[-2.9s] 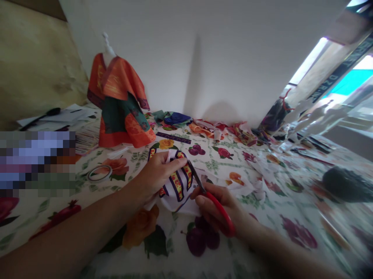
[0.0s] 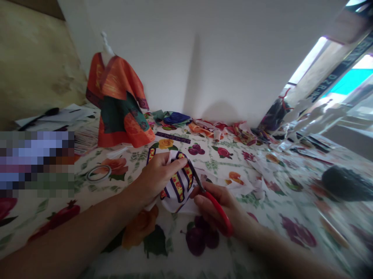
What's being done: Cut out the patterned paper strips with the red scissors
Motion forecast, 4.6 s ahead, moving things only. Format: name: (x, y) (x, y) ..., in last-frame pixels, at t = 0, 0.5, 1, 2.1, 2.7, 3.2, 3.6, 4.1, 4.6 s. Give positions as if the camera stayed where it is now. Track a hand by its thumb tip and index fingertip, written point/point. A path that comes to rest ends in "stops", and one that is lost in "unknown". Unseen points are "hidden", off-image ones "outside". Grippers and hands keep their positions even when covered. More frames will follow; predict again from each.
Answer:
right hand: (190, 202)/(195, 206) (190, 199)/(196, 207) (191, 199)/(196, 207) (191, 197)/(200, 206) (190, 199)/(201, 206) (192, 198)/(196, 205) (192, 197)/(197, 206) (193, 197)/(199, 206) (194, 195)/(201, 205)

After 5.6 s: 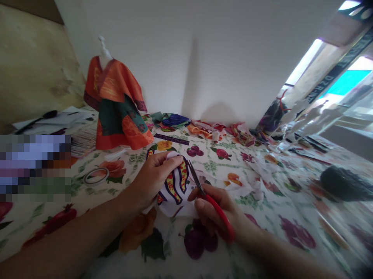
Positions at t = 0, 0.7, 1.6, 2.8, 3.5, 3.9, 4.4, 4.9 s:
left hand: (188, 157)/(181, 168) (186, 156)/(183, 162) (186, 156)/(188, 156) (194, 164)/(186, 171) stops

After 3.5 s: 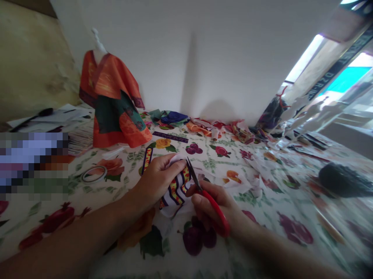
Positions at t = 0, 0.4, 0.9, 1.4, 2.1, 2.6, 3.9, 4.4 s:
red-handled scissors: (202, 192) (202, 192) (201, 192) (201, 192) (201, 192) (201, 192) (206, 189) (217, 178)
left hand: (191, 161)/(185, 170) (190, 160)/(185, 171) (191, 160)/(185, 171) (190, 160)/(185, 170) (189, 161)/(185, 171) (188, 160)/(183, 172) (188, 159)/(182, 165) (183, 158)/(189, 160)
right hand: (189, 196)/(190, 203) (186, 199)/(190, 203) (187, 199)/(192, 203) (185, 199)/(194, 205) (185, 201)/(195, 205) (185, 200)/(193, 205) (191, 192)/(194, 199) (202, 177)/(199, 179)

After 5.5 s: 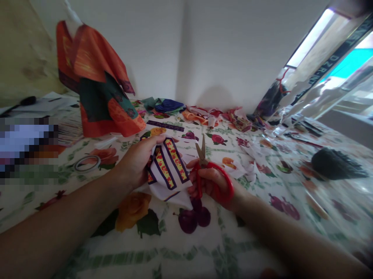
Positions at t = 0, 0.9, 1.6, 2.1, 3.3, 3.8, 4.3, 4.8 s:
red-handled scissors: (205, 167) (221, 153) (212, 162) (210, 170) (216, 161) (210, 175) (196, 181) (199, 180)
white sheet with patterned strips: (169, 170) (170, 175) (173, 191) (175, 195) (172, 187) (168, 174) (163, 165) (164, 170)
left hand: (167, 138)/(174, 139) (174, 147)/(178, 149) (195, 169)/(196, 173) (197, 172)/(192, 184) (199, 171)/(191, 178) (186, 151)/(182, 158) (179, 140)/(174, 143) (180, 145)/(174, 150)
right hand: (197, 171)/(189, 167) (219, 145)/(208, 152) (197, 171)/(198, 154) (193, 180)/(194, 162) (202, 166)/(201, 153) (195, 180)/(192, 171) (182, 188)/(185, 193) (182, 184)/(184, 188)

